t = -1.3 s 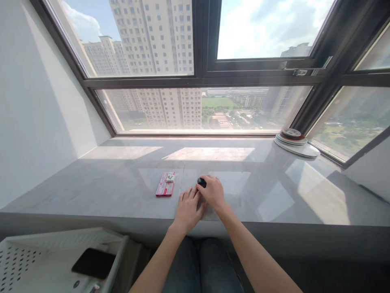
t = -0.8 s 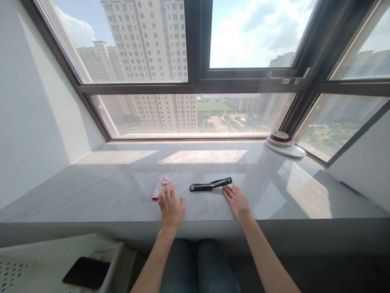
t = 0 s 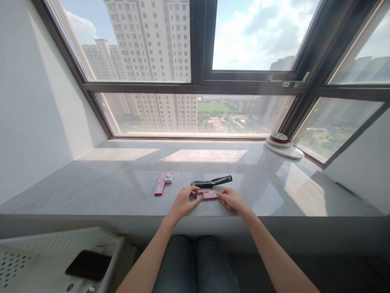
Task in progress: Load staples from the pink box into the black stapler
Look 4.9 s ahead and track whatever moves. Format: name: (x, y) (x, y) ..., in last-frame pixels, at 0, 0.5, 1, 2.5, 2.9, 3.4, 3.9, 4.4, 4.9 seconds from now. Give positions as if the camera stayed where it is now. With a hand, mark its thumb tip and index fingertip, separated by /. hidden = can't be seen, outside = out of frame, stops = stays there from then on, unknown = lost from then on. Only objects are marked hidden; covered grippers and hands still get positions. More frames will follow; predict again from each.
pink staple box: (209, 195) (212, 196) (199, 197) (210, 196) (208, 196) stops
right hand: (217, 192)/(220, 198) (217, 192)/(220, 197) (203, 195)/(203, 195) (217, 195)/(218, 194) (214, 198)/(213, 192) (210, 199)/(209, 196) stops

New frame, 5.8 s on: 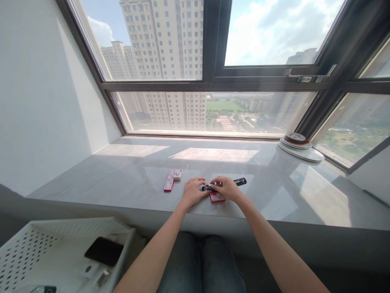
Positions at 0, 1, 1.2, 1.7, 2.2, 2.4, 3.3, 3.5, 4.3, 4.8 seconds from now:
black stapler: (223, 185) (223, 185) (223, 185) (218, 185) (220, 185) (232, 187) (224, 190) stops
pink staple box: (169, 186) (169, 186) (169, 186) (169, 186) (169, 186) (169, 186) (170, 183) (175, 192) (218, 195) (218, 195)
left hand: (211, 192)/(209, 187) (212, 191)/(208, 187) (212, 191)/(208, 186) (211, 191)/(209, 186) (204, 187)/(212, 180) (212, 202)/(228, 198) (178, 184)/(171, 177) (181, 195)/(176, 184) (191, 175)/(197, 170) (168, 186)/(167, 182)
right hand: (212, 186)/(211, 185) (214, 191)/(213, 189) (226, 190)/(224, 192) (217, 182)/(222, 182) (219, 183)/(224, 184) (231, 182)/(232, 183) (231, 186)/(227, 187) (229, 187)/(226, 187) (228, 187)/(225, 189) (229, 187)/(226, 191)

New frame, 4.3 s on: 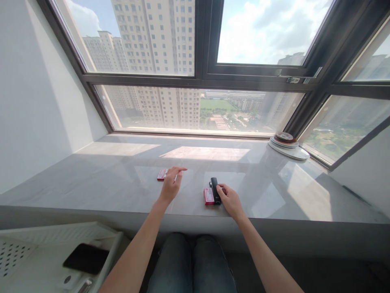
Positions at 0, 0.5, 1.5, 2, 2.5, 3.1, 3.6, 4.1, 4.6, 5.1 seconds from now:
black stapler: (215, 190) (215, 190) (215, 191) (214, 190) (214, 189) (213, 188) (208, 185) (208, 186) (209, 186) (229, 188)
pink staple box: (208, 202) (208, 202) (208, 202) hidden hidden (205, 198) (199, 196) (200, 197) (202, 197) (222, 200)
pink staple box: (209, 195) (209, 195) (209, 195) hidden hidden (206, 198) (201, 196) (201, 196) (202, 196) (222, 197)
pink staple box: (162, 174) (156, 180) (179, 192) (207, 194) (208, 191) (206, 191) (201, 189) (202, 190) (202, 189) (222, 192)
small white box: (168, 174) (168, 174) (168, 174) (168, 174) (168, 174) (179, 174) (200, 179) (200, 179) (201, 179) (219, 181)
left hand: (181, 175)/(187, 169) (157, 186)/(155, 182) (184, 196)/(180, 181) (212, 206)/(210, 187) (215, 207)/(211, 183) (177, 170)/(176, 178) (199, 175)/(197, 184) (197, 176)/(195, 185) (198, 176)/(196, 186) (217, 180)/(213, 187)
right hand: (219, 186)/(216, 188) (219, 187)/(217, 190) (219, 186)/(217, 191) (218, 186)/(215, 191) (218, 187)/(216, 186) (208, 204)/(210, 189) (203, 200)/(203, 187) (203, 202)/(204, 187) (205, 201)/(206, 186) (225, 203)/(224, 192)

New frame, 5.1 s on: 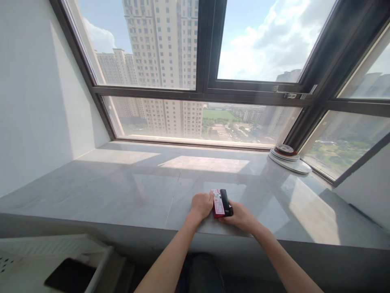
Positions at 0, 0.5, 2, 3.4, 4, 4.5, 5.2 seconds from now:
black stapler: (226, 203) (265, 199) (265, 201) (265, 201) (265, 201) (229, 199) (221, 202)
pink staple box: (219, 216) (259, 210) (258, 210) (258, 210) (258, 210) (221, 207) (199, 200)
pink staple box: (219, 213) (260, 207) (259, 207) (259, 207) (259, 207) (222, 204) (188, 196)
pink staple box: (219, 207) (261, 203) (260, 203) (260, 203) (260, 203) (223, 201) (188, 191)
small white box: (216, 195) (252, 192) (252, 193) (252, 193) (252, 193) (221, 191) (203, 185)
left hand: (214, 194)/(210, 201) (255, 197)/(251, 200) (198, 188)/(195, 179) (205, 205)/(201, 192) (205, 203)/(202, 191) (207, 201)/(205, 192) (192, 194)/(188, 190)
right hand: (222, 220)/(221, 207) (265, 215)/(260, 206) (210, 198)/(215, 188) (210, 205)/(212, 193) (267, 199)/(269, 198) (231, 197)/(229, 202) (224, 200)/(224, 201)

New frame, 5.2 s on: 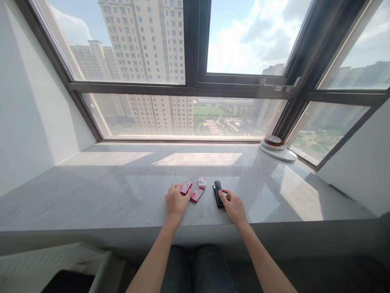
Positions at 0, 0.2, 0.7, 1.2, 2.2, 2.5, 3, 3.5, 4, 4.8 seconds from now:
black stapler: (219, 194) (218, 194) (218, 193) (214, 193) (205, 192) (217, 194) stops
pink staple box: (197, 195) (197, 195) (200, 193) (210, 208) (209, 210) (209, 210) (206, 209) (207, 208) (201, 208) (206, 207)
pink staple box: (186, 186) (177, 184) (160, 200) stops
left hand: (189, 190)/(186, 186) (179, 187)/(176, 184) (203, 196)/(201, 187) (211, 213)/(210, 199) (204, 216)/(205, 199) (204, 216)/(205, 199) (205, 216)/(203, 206) (202, 215)/(202, 205) (201, 214)/(202, 203) (199, 204)/(197, 211)
right hand: (221, 192)/(221, 193) (222, 192)/(221, 193) (217, 195)/(221, 192) (213, 195)/(212, 187) (206, 184)/(206, 186) (239, 186)/(234, 187) (212, 204)/(215, 211) (210, 196)/(209, 198) (199, 198)/(199, 199) (214, 202)/(217, 212)

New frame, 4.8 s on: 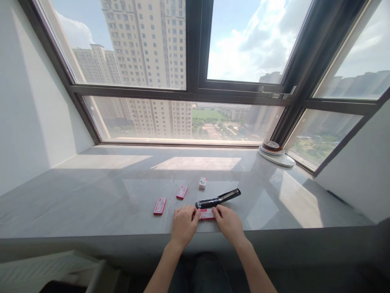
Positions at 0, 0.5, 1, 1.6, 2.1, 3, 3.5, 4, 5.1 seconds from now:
black stapler: (218, 199) (218, 199) (221, 201) (206, 199) (213, 200) (222, 205) (208, 196) (173, 199) (162, 196)
pink staple box: (207, 213) (209, 213) (210, 213) (210, 213) (177, 206) hidden hidden hidden hidden
pink staple box: (182, 192) (182, 192) (182, 192) (182, 192) (182, 192) (197, 183) (191, 189) (160, 191) (153, 189)
small white box: (202, 183) (202, 183) (202, 183) (202, 183) (202, 183) (203, 184) (198, 189) (166, 189) (160, 188)
left hand: (199, 210)/(197, 218) (203, 213)/(202, 219) (205, 212)/(205, 207) (212, 217)/(208, 210) (178, 208)/(175, 208) (208, 195)/(204, 181) (199, 199)/(199, 191) (164, 201)/(167, 193) (158, 196)/(161, 192)
right hand: (215, 209)/(218, 218) (224, 213)/(226, 218) (229, 192)/(226, 191) (204, 202)/(207, 200) (211, 199)/(214, 196) (221, 200)/(220, 204) (204, 195)/(202, 194) (171, 198)/(170, 195) (166, 197)/(165, 199)

